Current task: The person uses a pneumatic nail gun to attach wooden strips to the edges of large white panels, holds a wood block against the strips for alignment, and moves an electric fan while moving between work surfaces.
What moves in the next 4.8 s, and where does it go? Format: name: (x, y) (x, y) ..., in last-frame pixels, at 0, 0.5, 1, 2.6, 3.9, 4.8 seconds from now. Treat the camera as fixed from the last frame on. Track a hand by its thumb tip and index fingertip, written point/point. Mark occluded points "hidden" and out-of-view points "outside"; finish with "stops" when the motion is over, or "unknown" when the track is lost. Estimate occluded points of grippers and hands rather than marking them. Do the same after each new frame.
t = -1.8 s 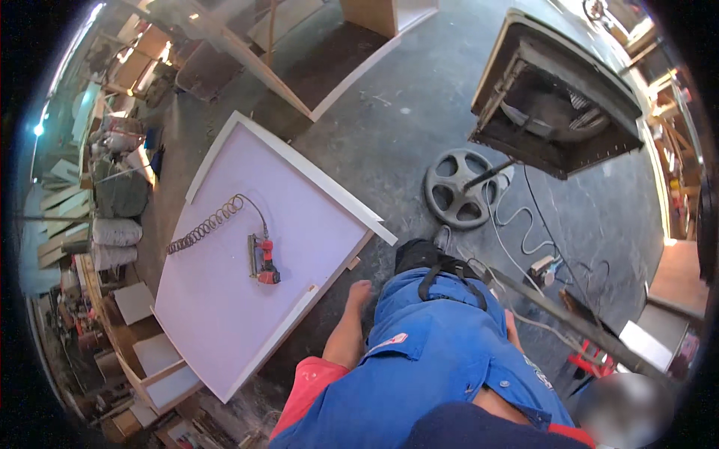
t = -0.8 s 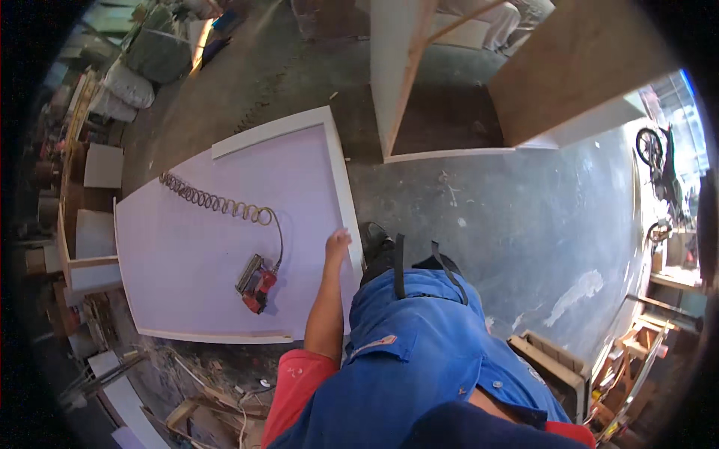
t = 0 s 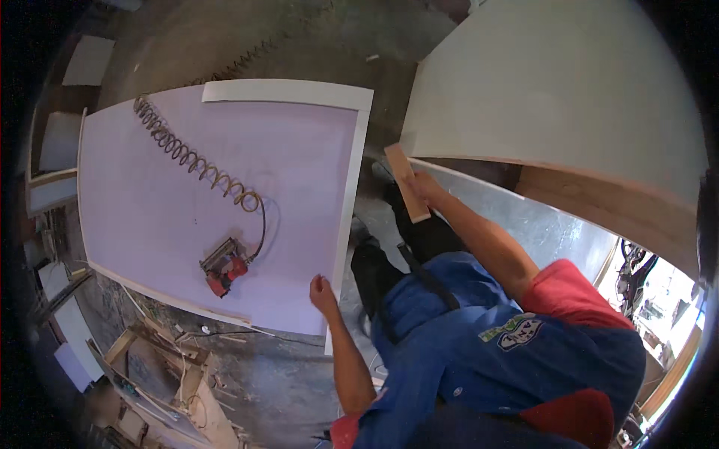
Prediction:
red pneumatic nail gun: (225, 268) (225, 268) (225, 268) (225, 268) (225, 268) (255, 211)
small wood block: (407, 183) (371, 127) (366, 125) (300, 134) stops
long white wooden strip: (347, 213) (344, 190) (339, 202) (350, 223) (352, 239) (352, 239)
left hand: (323, 279)/(318, 275) (354, 141)/(344, 134) (351, 132)/(347, 127) (357, 135)/(324, 138) (352, 178)/(327, 181) (354, 180)/(323, 183)
right hand: (403, 180)/(404, 181) (372, 121)/(374, 119) (367, 118)/(371, 117) (360, 124)/(373, 115) (256, 243)/(248, 238) (262, 199)/(239, 205)

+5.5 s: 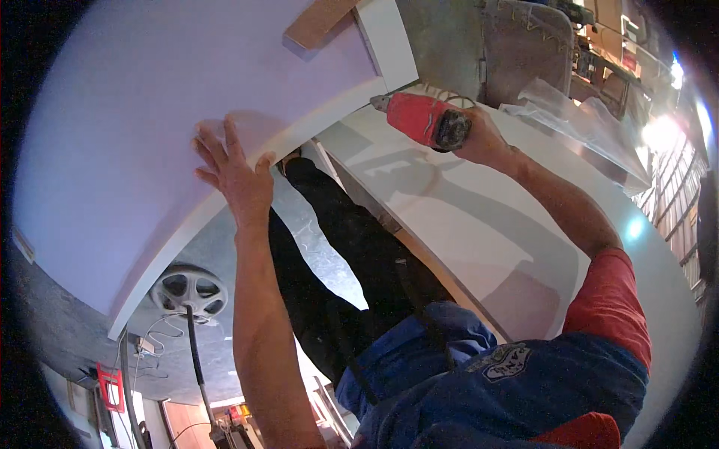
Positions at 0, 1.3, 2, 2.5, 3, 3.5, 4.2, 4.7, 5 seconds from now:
red pneumatic nail gun: (421, 118) (413, 121) (410, 118) (491, 87) (185, 209) (219, 179) (265, 172) (386, 29) (223, 62)
right hand: (442, 142)/(437, 122) (443, 139)/(432, 118) (439, 131)/(435, 119) (519, 160)/(501, 118) (200, 220)/(183, 196) (228, 202)/(210, 174) (272, 202)/(260, 195) (395, 73)/(390, 63) (260, 87)/(230, 44)

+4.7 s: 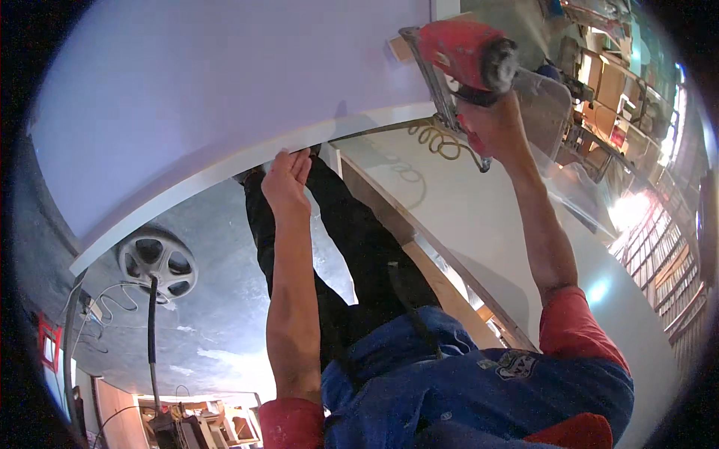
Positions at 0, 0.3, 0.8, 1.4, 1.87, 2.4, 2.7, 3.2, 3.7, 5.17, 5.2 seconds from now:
red pneumatic nail gun: (463, 73) (356, 43) (310, 40) (310, 40) (310, 40) (310, 40) (310, 40) (310, 40) (310, 40) (365, 151) (365, 150)
small wood block: (404, 47) (404, 47) (408, 77) (411, 114) (284, 161) (274, 151) (266, 145) (314, 116) (171, 62) stops
long white wooden strip: (253, 157) (253, 157) (253, 157) (253, 157) (253, 157) (245, 125) (237, 114) (159, 171) (235, 143) stops
left hand: (285, 149)/(292, 144) (262, 153)/(267, 154) (250, 159)/(255, 163) (256, 153)/(260, 157) (251, 153)/(250, 137) (271, 141)/(270, 128) (268, 141)/(262, 129) (255, 143)/(243, 117) (259, 143)/(217, 116) (280, 141)/(222, 109) (280, 142)/(222, 109)
right hand: (460, 101)/(458, 94) (370, 74)/(368, 34) (377, 25)/(409, 8) (404, 100)/(432, 88) (302, 156)/(299, 146) (304, 151)/(301, 144) (302, 148)/(301, 140) (347, 145)/(364, 132) (261, 62)/(271, 22) (391, 172)/(388, 160) (392, 172)/(388, 160)

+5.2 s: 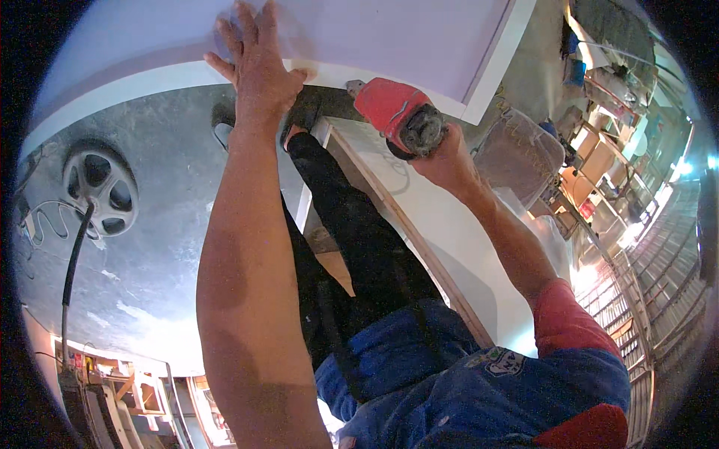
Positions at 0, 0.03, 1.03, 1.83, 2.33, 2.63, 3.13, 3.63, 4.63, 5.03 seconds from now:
red pneumatic nail gun: (397, 114) (397, 114) (399, 117) outside outside outside stops
small wood block: outside outside outside outside outside outside (266, 143) (211, 79) (210, 89) (293, 54)
long white wooden strip: (225, 72) (225, 72) (225, 72) (225, 72) (225, 72) (225, 72) (225, 72) (258, 37) (262, 58) (227, 64)
left hand: (301, 69)/(261, 1) (301, 70)/(261, 1) (303, 63)/outside (293, 77)/(262, 12) (296, 81)/(262, 13) (298, 70)/(277, 25) (172, 93)/(192, 62) (189, 65)/(203, 48) (193, 71)/(176, 6) (191, 73)/(189, 14)
right hand: (410, 151)/(411, 136) (411, 151)/(411, 137) (410, 145)/(408, 128) (459, 29)/outside outside outside (253, 139)/(276, 152) (208, 85)/(225, 90) (212, 88)/(228, 96) (268, 71)/(321, 69)

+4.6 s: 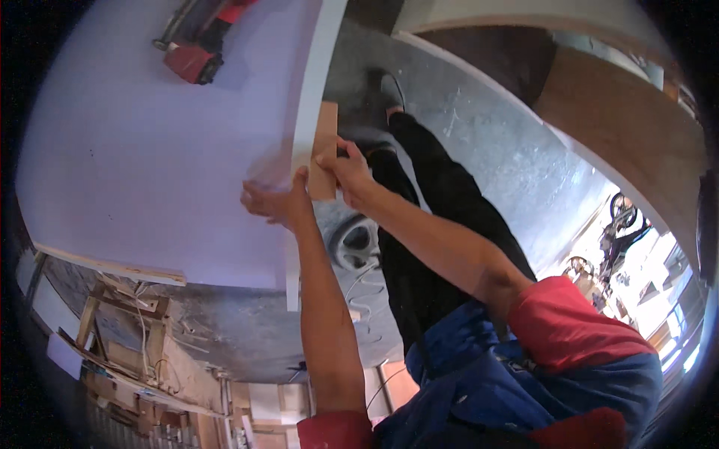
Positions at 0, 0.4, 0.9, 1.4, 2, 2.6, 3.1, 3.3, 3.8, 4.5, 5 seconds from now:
red pneumatic nail gun: (200, 36) (200, 36) (200, 36) outside outside (316, 157) (319, 135) (316, 138) (318, 134) (314, 134) (273, 61)
small wood block: (324, 150) (295, 107) (236, 139) stops
long white wooden strip: (308, 107) (301, 150) stops
left hand: (302, 169)/(250, 186) (303, 169)/(258, 175) (303, 168)/(249, 190) (305, 158)/(267, 196) (301, 155)/(258, 195) (294, 160)/(256, 201) (299, 166)/(257, 199) (298, 165)/(256, 197) (296, 170)/(256, 201) (296, 167)/(255, 197) (300, 160)/(263, 184)
right hand: (318, 158)/(331, 140) (298, 141)/(302, 96) (233, 24)/(193, 24) outside outside (352, 151)/(331, 142) (357, 128)/(342, 115) (354, 130)/(338, 119) (360, 117)/(346, 109) (357, 118)/(339, 113) (333, 57)/(310, 35)

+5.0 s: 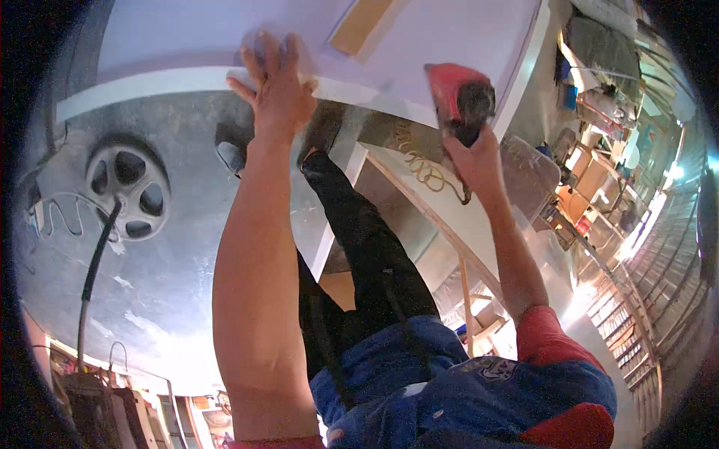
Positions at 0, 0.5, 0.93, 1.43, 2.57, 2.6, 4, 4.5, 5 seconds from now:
red pneumatic nail gun: (461, 103) (487, 65) (501, 72) hidden hidden hidden (502, 70) (476, 94) (203, 123)
small wood block: (362, 22) (362, 22) outside (354, 159) (177, 100) (178, 100) (354, 1) stops
long white wooden strip: (331, 90) (331, 90) (331, 90) (331, 90) (280, 84) (279, 82) (303, 93) stops
left hand: (306, 83)/(290, 38) (308, 110)/(281, 42) (281, 107)/(275, 48) (206, 96)/(235, 43) (171, 76)/(175, 62) (172, 75)/(175, 61) (170, 90)/(150, 34) (179, 89)/(154, 34) (192, 73)/(163, 28)
right hand: (448, 139)/(457, 122) (471, 85)/(491, 60) outside (339, 135)/(375, 148) (184, 102)/(199, 104) (183, 101)/(198, 104) (465, 81)/(488, 74) (444, 139)/(451, 130) (279, 176)/(296, 145)

